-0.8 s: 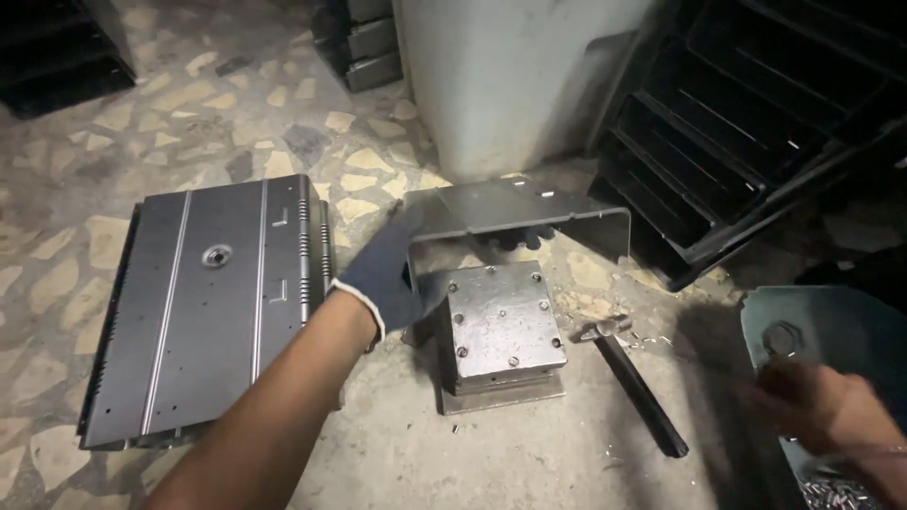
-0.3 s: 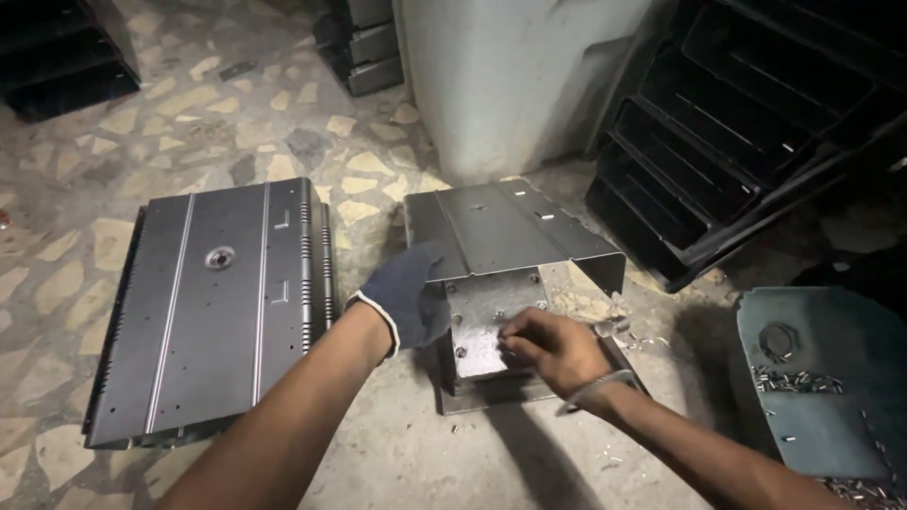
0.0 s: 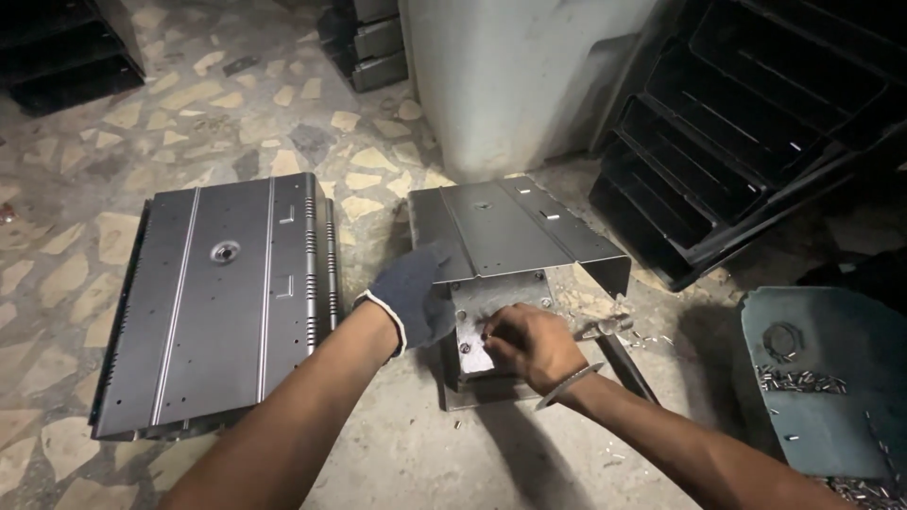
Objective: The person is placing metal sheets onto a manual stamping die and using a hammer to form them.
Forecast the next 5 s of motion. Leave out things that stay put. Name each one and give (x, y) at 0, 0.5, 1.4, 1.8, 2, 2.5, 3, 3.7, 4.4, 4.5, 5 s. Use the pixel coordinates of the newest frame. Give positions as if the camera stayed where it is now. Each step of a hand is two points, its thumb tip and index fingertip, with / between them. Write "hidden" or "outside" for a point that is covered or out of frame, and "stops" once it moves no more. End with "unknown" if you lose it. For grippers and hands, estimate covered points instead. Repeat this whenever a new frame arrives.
gray bent metal sheet panel: (510, 231) (500, 249) stops
black-handled hammer: (631, 377) (631, 377) (631, 377) (631, 377) (631, 377) (631, 377) (631, 377) (638, 356) (505, 367) (497, 363) (502, 358)
left hand: (445, 249)/(445, 264) (448, 271)/(449, 293) (445, 274)/(453, 298) (447, 295)/(446, 296) (447, 289)/(450, 296) (451, 292)/(452, 298) (446, 301)/(449, 291) (449, 291)/(439, 305) (448, 294)/(442, 295) stops
right hand: (491, 343)/(493, 332) (568, 294)/(578, 285) (580, 277)/(595, 307) (578, 290)/(604, 306) (579, 291)/(600, 308) (580, 293)/(605, 309) (584, 289)/(595, 307) (637, 363)/(652, 379) (525, 394)/(550, 398) (522, 387)/(546, 392) (533, 381)/(556, 383)

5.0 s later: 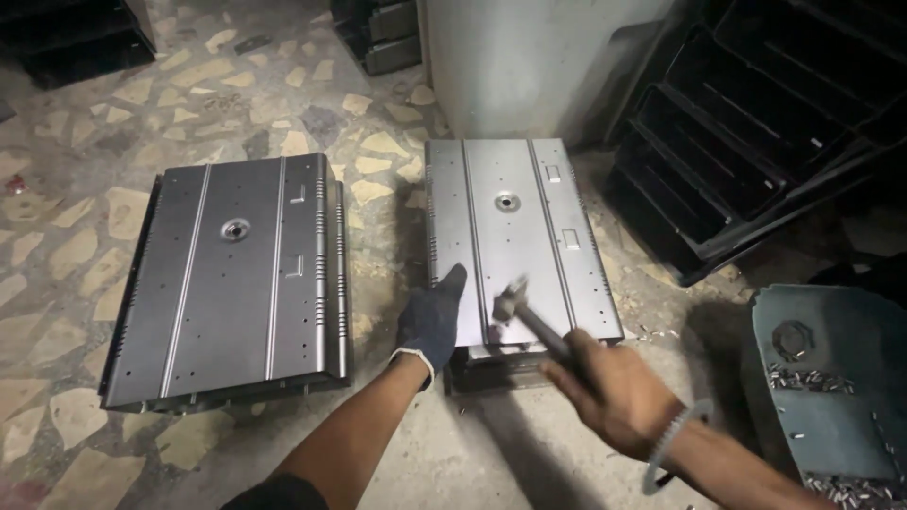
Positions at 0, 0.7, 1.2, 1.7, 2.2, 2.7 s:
black-handled hammer: (546, 336) (602, 284) (569, 316) (544, 351) (542, 349) (559, 326)
left hand: (458, 279)/(455, 276) (462, 270)/(452, 281) (467, 267)/(446, 285) (465, 280)/(447, 281) (464, 265)/(445, 291) (465, 265)/(450, 284)
right hand: (549, 366)/(571, 368) (567, 335)/(589, 329) (564, 354)/(588, 350) (555, 370)/(577, 366) (551, 370)/(573, 366) (559, 362)/(582, 362)

